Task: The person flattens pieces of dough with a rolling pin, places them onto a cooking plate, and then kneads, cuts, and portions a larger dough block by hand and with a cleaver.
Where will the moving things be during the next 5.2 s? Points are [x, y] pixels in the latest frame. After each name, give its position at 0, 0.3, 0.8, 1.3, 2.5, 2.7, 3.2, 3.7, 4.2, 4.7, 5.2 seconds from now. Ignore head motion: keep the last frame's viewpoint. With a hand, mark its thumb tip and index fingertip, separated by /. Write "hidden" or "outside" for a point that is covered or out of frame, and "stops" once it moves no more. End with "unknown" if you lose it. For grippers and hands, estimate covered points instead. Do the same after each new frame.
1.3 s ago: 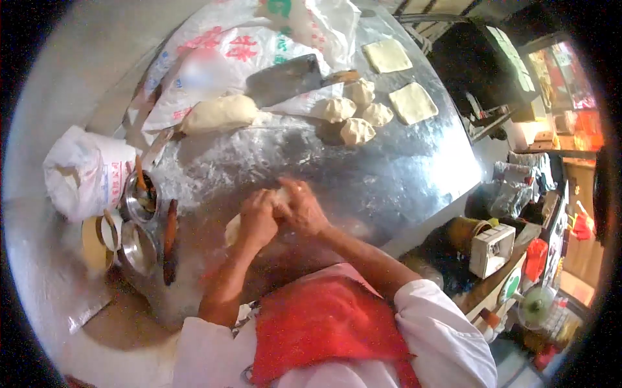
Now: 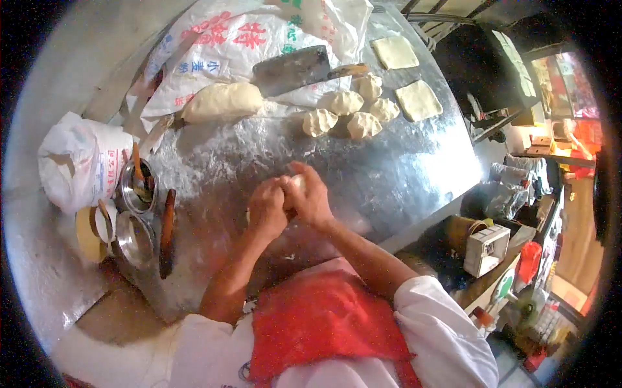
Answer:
large dough block: [224, 102] [224, 102] [224, 102] [224, 102] [245, 196] [257, 194] [254, 212] [240, 196] [239, 208] [247, 207] [228, 167]
small dough ball: [296, 182] [317, 191] [329, 167] [342, 140] stops
short dough strip: [253, 212] [263, 221] [266, 201] [269, 181] hidden hidden hidden hidden hidden hidden hidden
left hand: [289, 199]/[285, 184] [298, 209]/[300, 193] [292, 201]/[277, 174] [261, 191]/[257, 169] [261, 212]/[251, 196] [278, 205]/[277, 192] [239, 212]/[234, 196] [239, 153]/[227, 141] [246, 211]/[238, 197] [233, 176]/[225, 174] [237, 152]/[223, 140]
right hand: [288, 183]/[291, 167] [308, 190]/[312, 190] [287, 246]/[284, 229] [328, 216]/[329, 191] [354, 208]/[362, 186] [356, 208]/[362, 185] [269, 210]/[275, 181] [226, 145]/[232, 132] [249, 218]/[237, 189] [245, 207]/[240, 172] [234, 164]/[233, 135]

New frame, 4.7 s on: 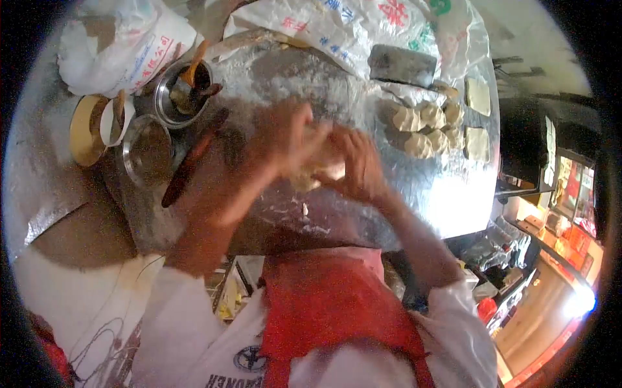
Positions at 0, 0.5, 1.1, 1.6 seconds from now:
large dough block: [319, 167] [309, 112] [301, 173] [354, 160]
left hand: [329, 131]/[312, 124] [331, 107]/[317, 87] [292, 156]/[275, 128] [330, 136]/[328, 116]
right hand: [318, 167]/[330, 129] [318, 116]/[331, 88] [313, 193]/[324, 152] [345, 193]/[361, 157]

